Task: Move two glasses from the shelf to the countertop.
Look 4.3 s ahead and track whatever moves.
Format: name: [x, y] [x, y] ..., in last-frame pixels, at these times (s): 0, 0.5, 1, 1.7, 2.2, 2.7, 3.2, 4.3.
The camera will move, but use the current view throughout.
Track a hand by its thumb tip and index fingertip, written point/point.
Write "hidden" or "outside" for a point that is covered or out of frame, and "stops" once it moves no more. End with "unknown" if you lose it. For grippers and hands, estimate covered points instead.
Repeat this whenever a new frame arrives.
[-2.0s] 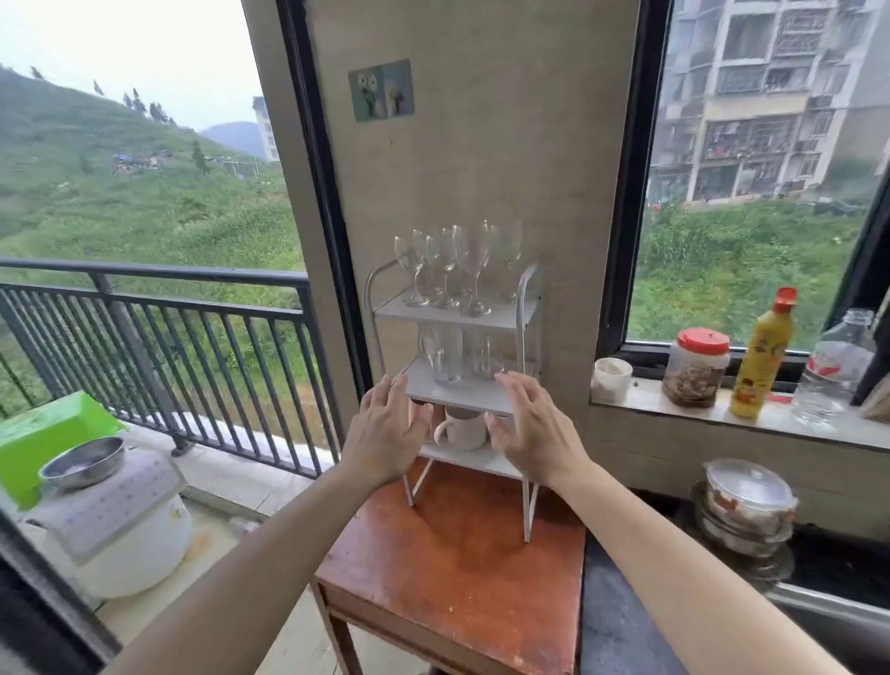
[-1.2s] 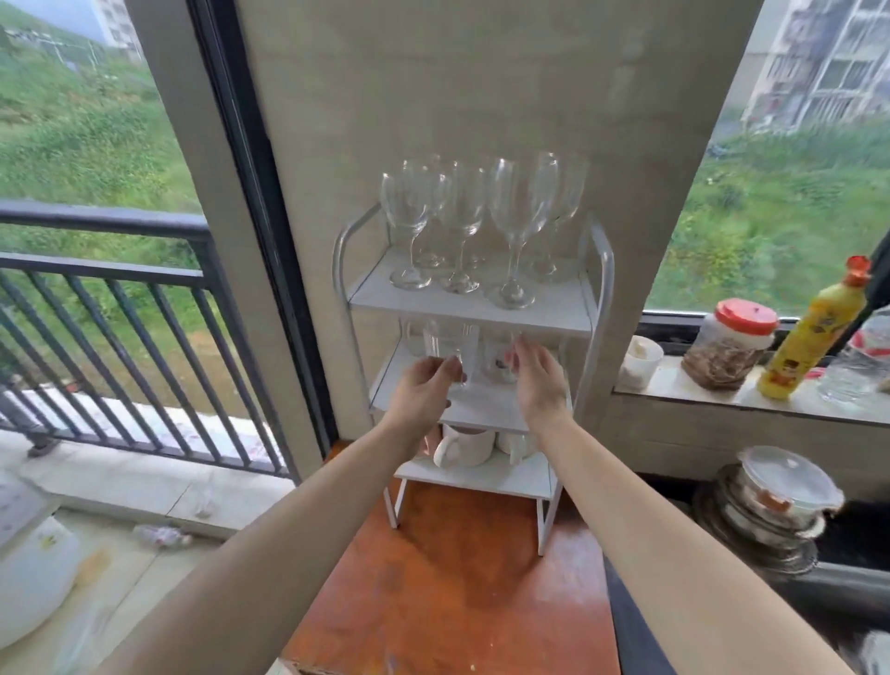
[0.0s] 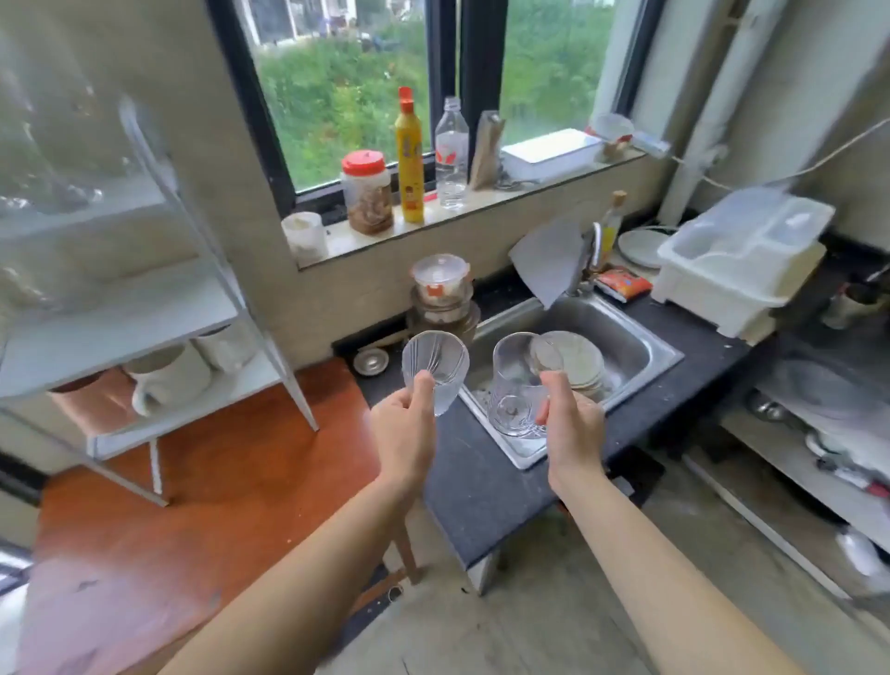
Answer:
ribbed glass mug: [435, 370] outside outside outside outside outside outside hidden
footed clear glass mug: [521, 383] outside outside outside outside outside outside hidden
left hand: [425, 372]/[413, 421] outside outside outside outside outside outside outside
right hand: [541, 378]/[547, 414] outside outside outside outside outside outside outside

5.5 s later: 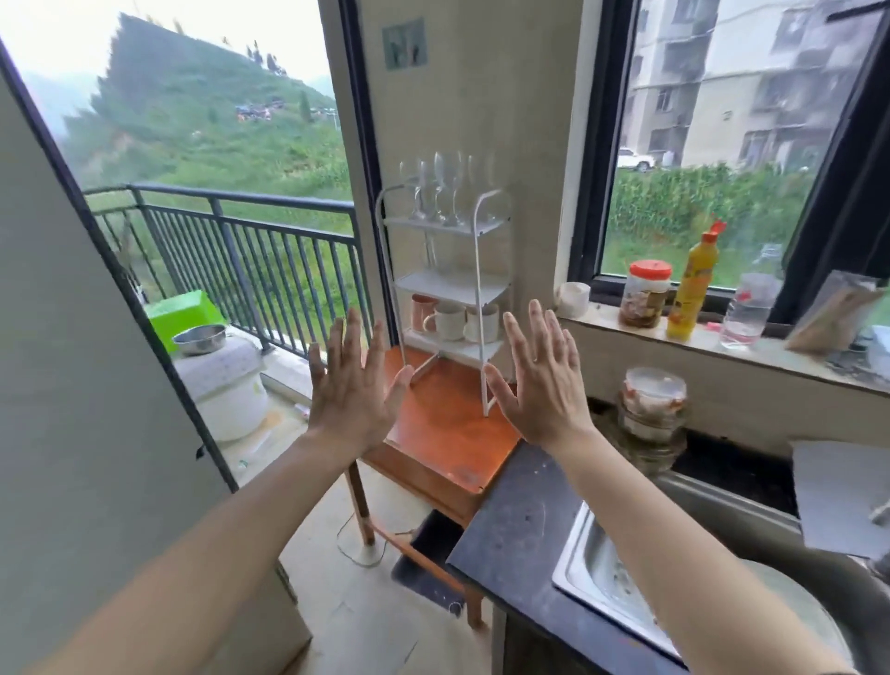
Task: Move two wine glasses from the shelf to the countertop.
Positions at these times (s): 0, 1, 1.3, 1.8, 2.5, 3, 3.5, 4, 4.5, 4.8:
small wine glass: hidden [409, 182] [409, 182] [400, 175] [419, 219] [567, 287] hidden hidden hidden hidden
large wine glass: hidden [460, 183] [460, 183] [456, 179] [485, 219] [700, 373] hidden hidden hidden hidden
left hand: [405, 364]/[374, 316] [416, 196]/[393, 167] [423, 191]/[402, 159] [408, 176]/[394, 154] [427, 224]/[411, 199] [578, 298]/[568, 252] unknown
right hand: [490, 367]/[512, 316] [435, 178]/[453, 136] [434, 181]/[461, 142] [431, 175]/[454, 140] [451, 217]/[483, 182] [631, 364]/[745, 312] unknown

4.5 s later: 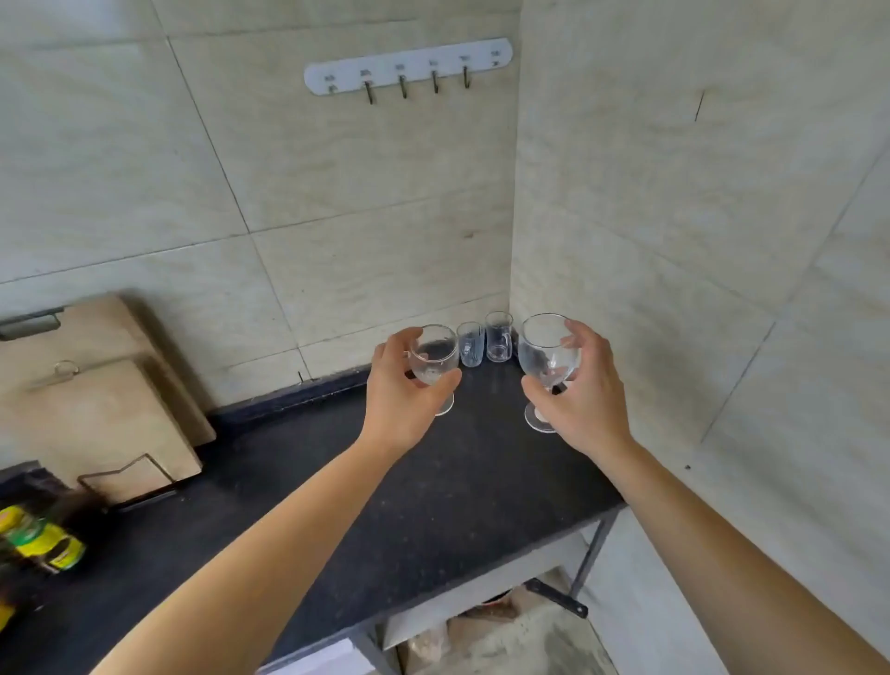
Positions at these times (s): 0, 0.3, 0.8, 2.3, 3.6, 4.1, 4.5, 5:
small wine glass: [434, 360] [437, 315] [412, 333] [412, 350] stops
large wine glass: [548, 362] [522, 305] [464, 323] [439, 341] stops
left hand: [457, 371]/[430, 330] [453, 325]/[429, 292] [423, 340]/[407, 322] [355, 279]/[339, 265] unknown
right hand: [526, 381]/[563, 327] [506, 319]/[532, 276] [451, 336]/[470, 307] [409, 270]/[418, 248] unknown

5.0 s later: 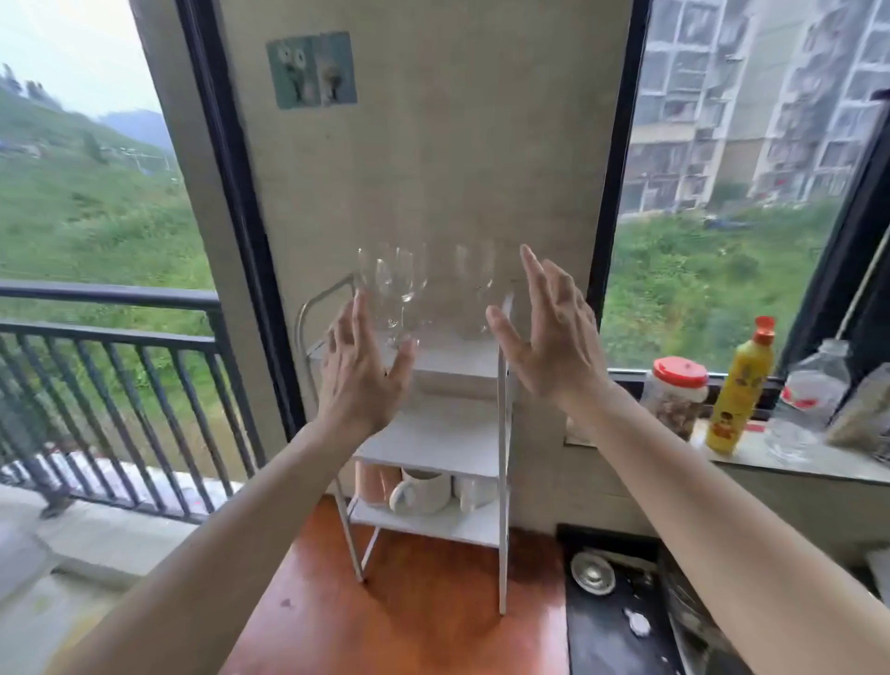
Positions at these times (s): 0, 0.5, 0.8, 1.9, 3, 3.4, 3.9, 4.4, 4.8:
left hand: [410, 336]/[359, 286] [414, 292]/[386, 255] [399, 284]/[368, 266] unknown
right hand: [492, 305]/[527, 246] [456, 269]/[485, 251] [442, 270]/[477, 261] unknown

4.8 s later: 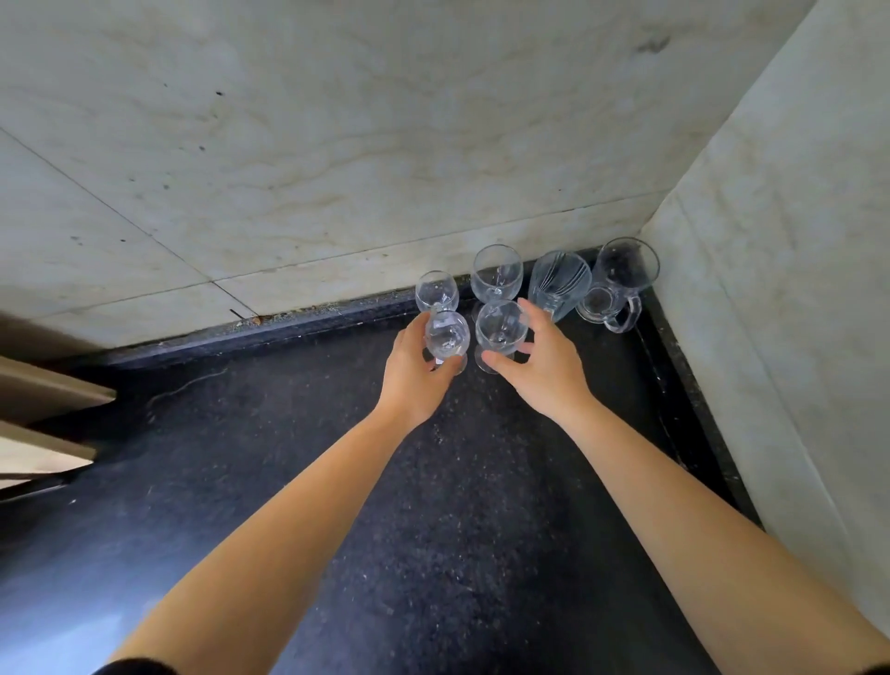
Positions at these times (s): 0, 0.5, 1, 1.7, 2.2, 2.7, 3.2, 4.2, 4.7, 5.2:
left hand: [464, 354]/[441, 312] [224, 429]/[135, 377] unknown
right hand: [479, 355]/[507, 304] [400, 309]/[403, 225] unknown

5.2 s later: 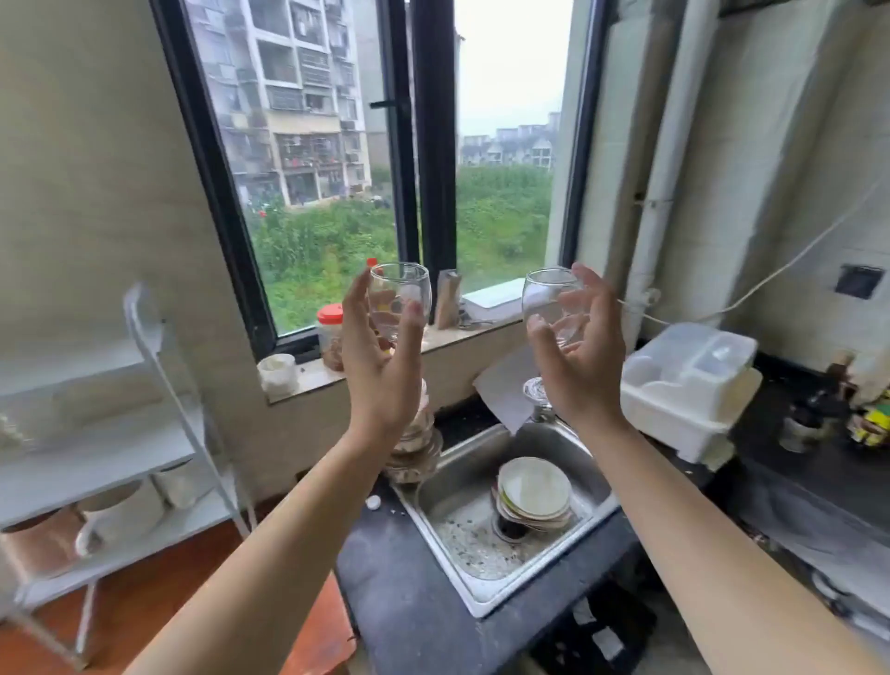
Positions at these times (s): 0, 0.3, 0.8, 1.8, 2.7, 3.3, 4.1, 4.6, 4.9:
clear wine glass: [399, 312] [813, 359] outside outside outside outside outside hidden hidden
clear wine glass: [553, 323] outside outside outside outside outside outside hidden hidden
left hand: [416, 299]/[373, 267] [819, 357]/[750, 311] outside outside outside outside outside outside outside
right hand: [537, 319]/[570, 269] outside outside outside outside outside outside outside outside

